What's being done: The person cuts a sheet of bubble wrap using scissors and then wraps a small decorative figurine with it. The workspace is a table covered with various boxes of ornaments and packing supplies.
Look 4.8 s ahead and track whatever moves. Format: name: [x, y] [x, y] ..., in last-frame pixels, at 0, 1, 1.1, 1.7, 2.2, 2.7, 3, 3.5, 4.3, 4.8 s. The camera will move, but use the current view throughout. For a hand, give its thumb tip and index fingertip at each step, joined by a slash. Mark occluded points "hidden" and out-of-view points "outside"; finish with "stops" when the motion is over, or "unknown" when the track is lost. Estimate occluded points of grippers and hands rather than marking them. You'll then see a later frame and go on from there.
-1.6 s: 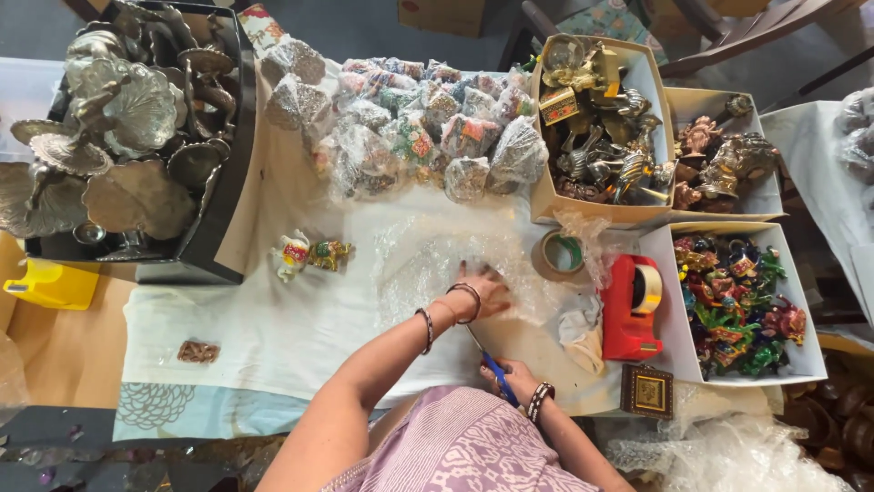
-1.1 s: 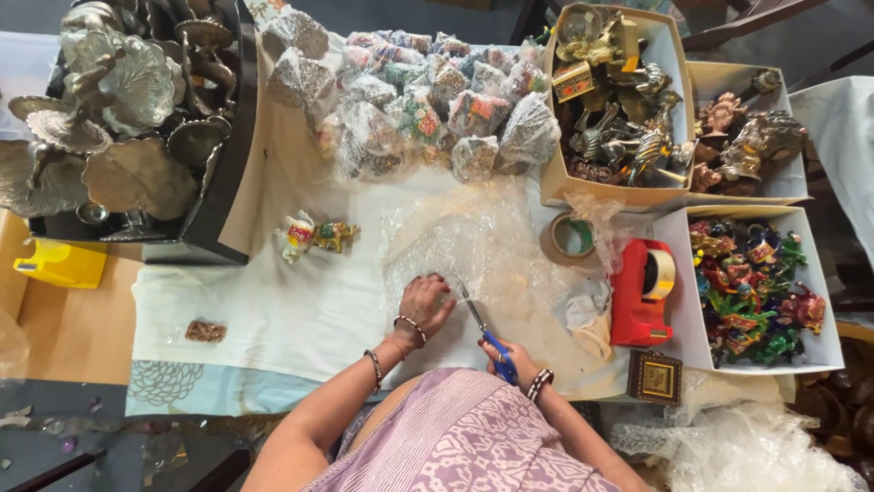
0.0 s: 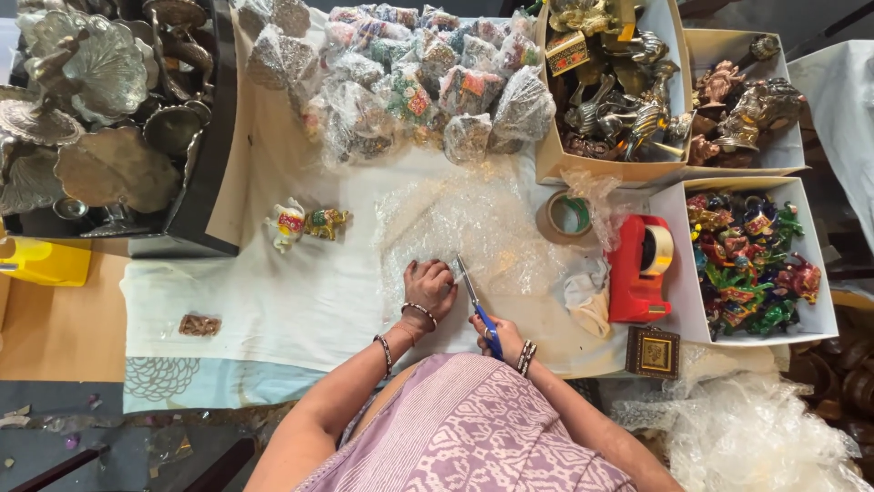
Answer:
blue-handled scissors: [481, 312] [489, 321] [490, 321] [497, 318] [470, 235] [480, 205] [529, 199] [516, 281] [511, 305] [493, 285]
clear bubble wrap sheet: [462, 232] [422, 249] [422, 244] [405, 235] [431, 227] [451, 225] [466, 214] [458, 212] [449, 212] [449, 212]
left hand: [454, 287]/[450, 282] [449, 302]/[454, 291] [448, 302]/[452, 294] [438, 269]/[436, 252] [458, 276]/[458, 258] [453, 284]/[453, 258] [443, 263]/[445, 245] [463, 266]/[452, 226] [465, 280]/[454, 236] [465, 290]/[453, 241]
right hand: [474, 318]/[469, 322] [487, 335]/[481, 334] [487, 333]/[483, 335] [492, 334]/[491, 330] [456, 262]/[485, 230] [482, 222]/[490, 196] [517, 217]/[536, 204] [512, 297]/[522, 277] [508, 317]/[506, 313] [491, 293]/[489, 297]

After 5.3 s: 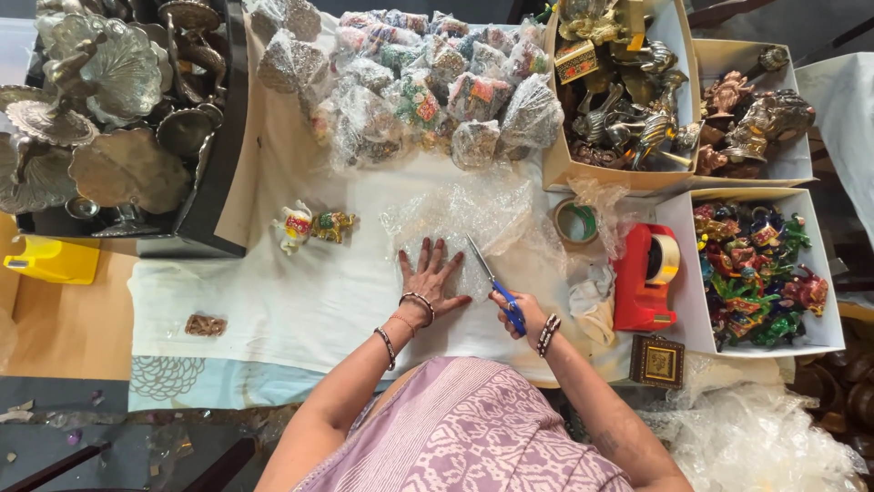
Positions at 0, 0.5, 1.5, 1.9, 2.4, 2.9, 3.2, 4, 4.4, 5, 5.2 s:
blue-handled scissors: [497, 287] [497, 283] [507, 301] [498, 284] [493, 273] [485, 261] [501, 268] [494, 287] [482, 291] [472, 272] [470, 266]
clear bubble wrap sheet: [462, 223] [462, 223] [462, 223] [462, 223] [462, 223] [462, 223] [462, 223] [439, 259] [431, 260] [417, 264] [417, 264]
right hand: [495, 294]/[492, 301] [495, 291]/[491, 297] [507, 311]/[501, 315] [494, 295]/[493, 301] [488, 282]/[490, 289] [479, 273]/[485, 281] [497, 279]/[504, 285] [491, 299]/[491, 304] [476, 302]/[479, 307] [464, 284]/[468, 288] [463, 277]/[468, 284]

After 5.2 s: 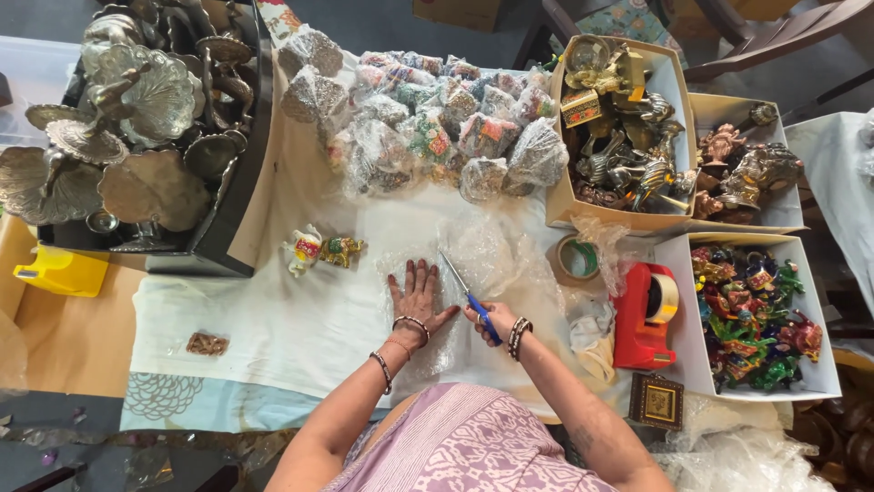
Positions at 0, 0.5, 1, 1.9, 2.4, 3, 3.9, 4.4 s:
blue-handled scissors: [471, 298] [478, 290] [472, 296] [470, 280] [474, 280] [471, 275] [471, 273] [507, 284]
right hand: [464, 309]/[469, 316] [470, 298]/[472, 305] [467, 309]/[472, 317] [465, 290]/[473, 298] [470, 289]/[473, 292] [464, 289]/[468, 289] [464, 284]/[470, 283] [500, 309]/[515, 295]

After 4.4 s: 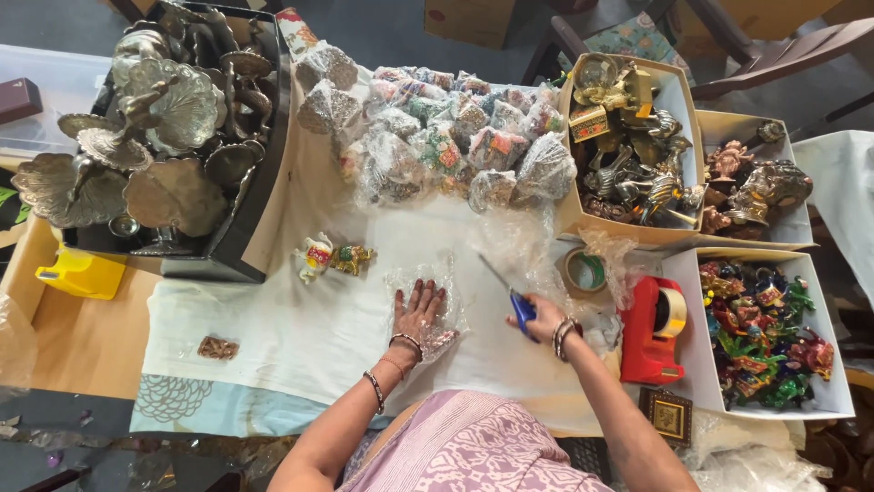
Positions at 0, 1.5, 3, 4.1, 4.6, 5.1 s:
blue-handled scissors: [512, 294] [546, 368] stops
clear bubble wrap sheet: [425, 301] [425, 301] [425, 301] [425, 301] [425, 301] [443, 328]
clear bubble wrap offcut: [516, 239] [482, 286] [484, 290] [569, 274] [576, 273] [576, 273]
left hand: [456, 333]/[441, 288] [451, 343]/[444, 308] [422, 358]/[425, 316] [422, 353]/[424, 315] [444, 337]/[437, 303] [430, 324]/[426, 293]
right hand: [504, 318]/[519, 305] [463, 317]/[463, 299] [453, 341]/[450, 326] [541, 273]/[560, 274] [512, 300]/[528, 277] [462, 360]/[455, 331]

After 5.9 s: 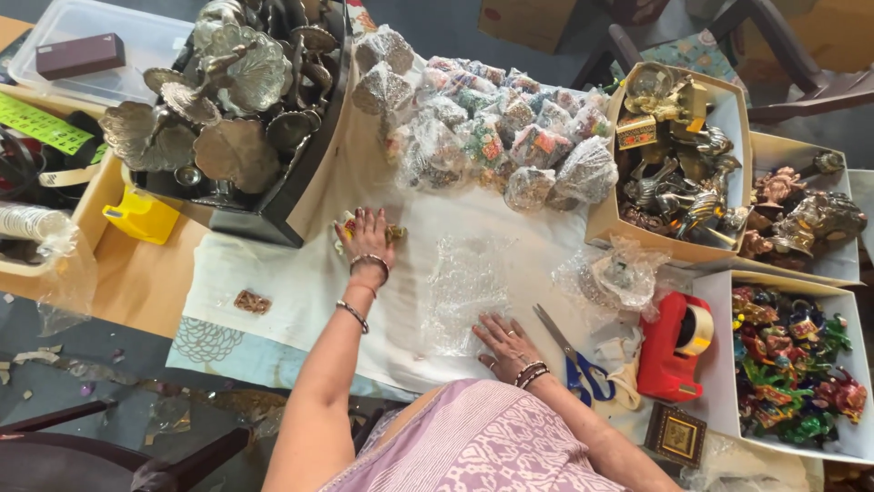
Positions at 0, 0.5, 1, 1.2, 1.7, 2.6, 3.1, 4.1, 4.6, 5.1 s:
clear bubble wrap sheet: [464, 291] [464, 291] [464, 291] [464, 291] [464, 291] [457, 257] [471, 265] [504, 270] stops
green and gold elephant figurine: [382, 232] [453, 259] [472, 298] [464, 302] [495, 295] [517, 314] [515, 315] [513, 273] [496, 290] [487, 293]
left hand: [390, 239]/[383, 210] [461, 263]/[450, 253] [462, 314]/[463, 274] [463, 331]/[453, 286] [471, 333]/[465, 286] [426, 274]/[416, 273] [480, 302]/[481, 296] [480, 330]/[486, 294] [476, 353]/[484, 325] [472, 342]/[481, 328]
right hand: [482, 357]/[474, 326] [479, 357]/[472, 325] [474, 330]/[477, 305] [466, 311]/[458, 280] [494, 309]/[500, 285] [512, 321]/[523, 299] [512, 325]/[519, 301] [512, 287]/[519, 260] [495, 303]/[500, 278] [488, 300]/[498, 278]

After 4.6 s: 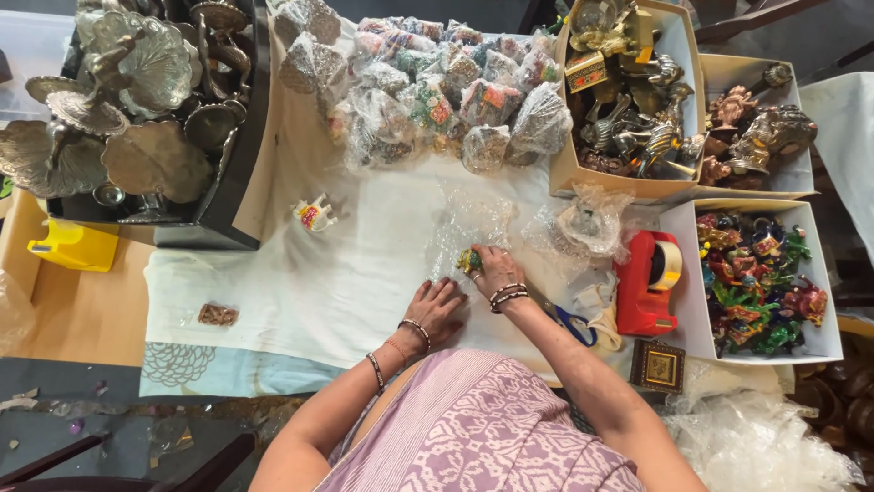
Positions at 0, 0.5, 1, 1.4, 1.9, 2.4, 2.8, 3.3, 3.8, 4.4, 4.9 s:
clear bubble wrap sheet: [472, 235] [472, 235] [472, 235] [472, 235] [481, 235] [476, 232] [474, 234] [472, 230] [477, 230] [471, 237] [462, 258]
left hand: [460, 326]/[464, 297] [455, 316]/[461, 300] [456, 316]/[464, 299] [458, 312]/[462, 301] [477, 269]/[474, 263] [482, 272]/[473, 263] [471, 298]/[469, 296] [474, 257]/[473, 257] [465, 236]/[469, 228] [454, 269]/[470, 244] [454, 276]/[449, 278]
right hand: [471, 273]/[473, 247] [465, 271]/[471, 247] [471, 266]/[484, 243] [472, 283]/[469, 265] [486, 279]/[494, 273] [491, 262]/[492, 247] [473, 273]/[474, 256] [491, 256]/[491, 243] [487, 275]/[477, 251] [476, 277]/[476, 252] [475, 270]/[474, 261]

